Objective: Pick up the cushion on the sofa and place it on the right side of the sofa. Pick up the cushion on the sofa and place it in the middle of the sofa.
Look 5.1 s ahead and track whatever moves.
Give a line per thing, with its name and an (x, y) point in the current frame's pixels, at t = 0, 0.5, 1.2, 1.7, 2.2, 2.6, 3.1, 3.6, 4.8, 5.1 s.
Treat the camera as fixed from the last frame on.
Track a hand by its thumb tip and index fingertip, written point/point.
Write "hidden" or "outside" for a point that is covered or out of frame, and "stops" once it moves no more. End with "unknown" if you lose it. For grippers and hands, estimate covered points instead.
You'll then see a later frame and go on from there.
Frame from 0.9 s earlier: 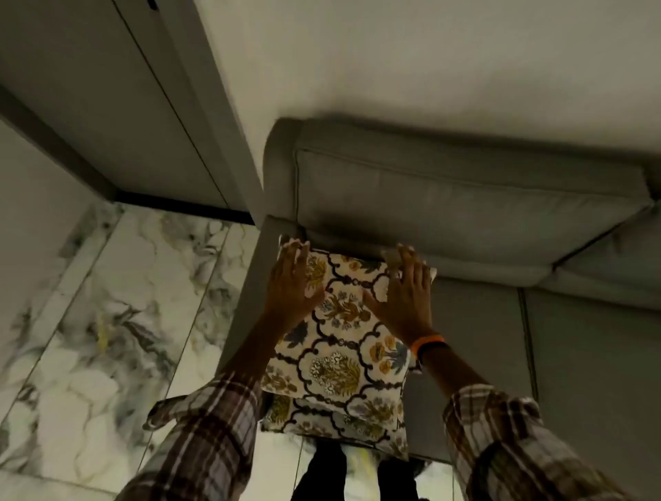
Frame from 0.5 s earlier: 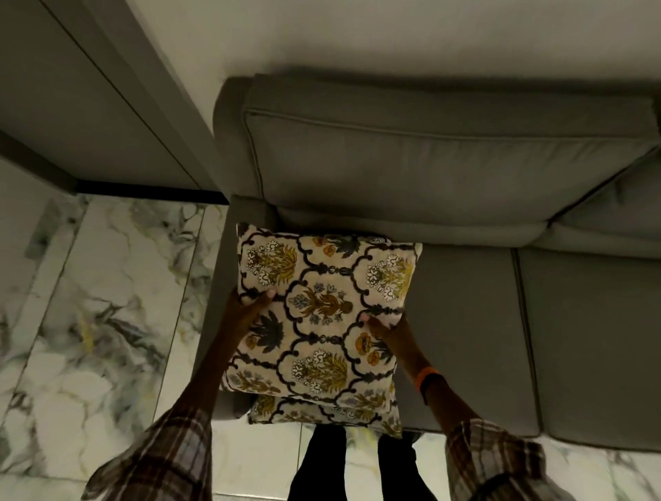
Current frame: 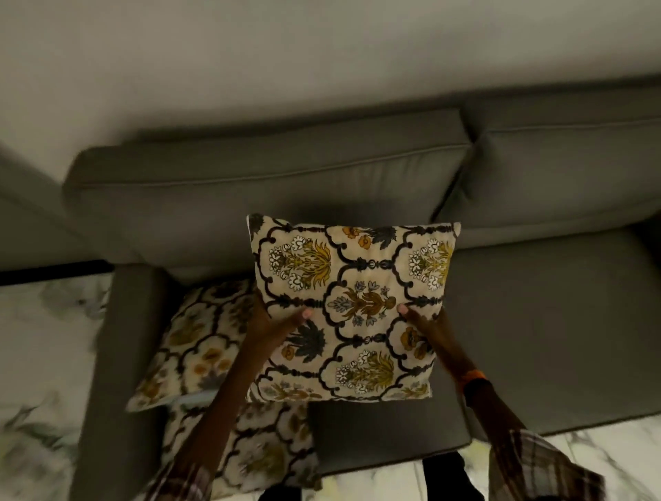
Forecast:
floral patterned cushion: (351, 310) (521, 265) (585, 255) (605, 258) stops
floral patterned cushion: (198, 346) (198, 346) (198, 346) (198, 346) (198, 346) (247, 345) (312, 340) (433, 248) (410, 276) (410, 276)
floral patterned cushion: (253, 444) (253, 444) (253, 444) (253, 444) (253, 444) (253, 444) (253, 444) (253, 444) (253, 444) (249, 410)
left hand: (320, 314)/(276, 282) (594, 276)/(559, 240) (648, 241)/(591, 227) (520, 297)/(498, 270) (301, 324)/(274, 303) (202, 307)/(176, 317) (285, 321)/(245, 321) (437, 297)/(416, 265) (263, 359)/(238, 340) (212, 377)/(175, 374)
right hand: (397, 310)/(411, 284) (630, 254)/(634, 233) outside (535, 297)/(550, 289) (322, 319)/(339, 295) (262, 300)/(294, 305) (350, 317)/(359, 300) (499, 278)/(517, 247) (303, 353)/(324, 336) (282, 367)/(305, 353)

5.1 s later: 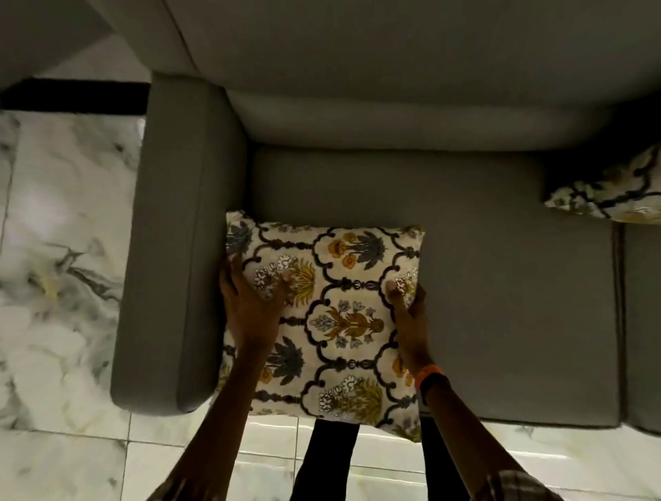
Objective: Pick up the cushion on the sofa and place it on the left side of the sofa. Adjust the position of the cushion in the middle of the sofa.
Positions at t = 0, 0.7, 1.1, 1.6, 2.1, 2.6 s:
floral patterned cushion: (618, 192) (618, 192) (618, 192) (618, 192) (618, 192) outside
floral patterned cushion: (325, 320) (329, 136) (332, 136) (320, 148) stops
left hand: (290, 273)/(238, 257) (286, 153)/(200, 114) (293, 164)/(209, 116) (376, 259)/(333, 213) (599, 267)/(561, 212) outside
right hand: (392, 280)/(422, 267) (378, 159)/(415, 123) (381, 163)/(413, 125) (392, 254)/(448, 205) (638, 269)/outside outside

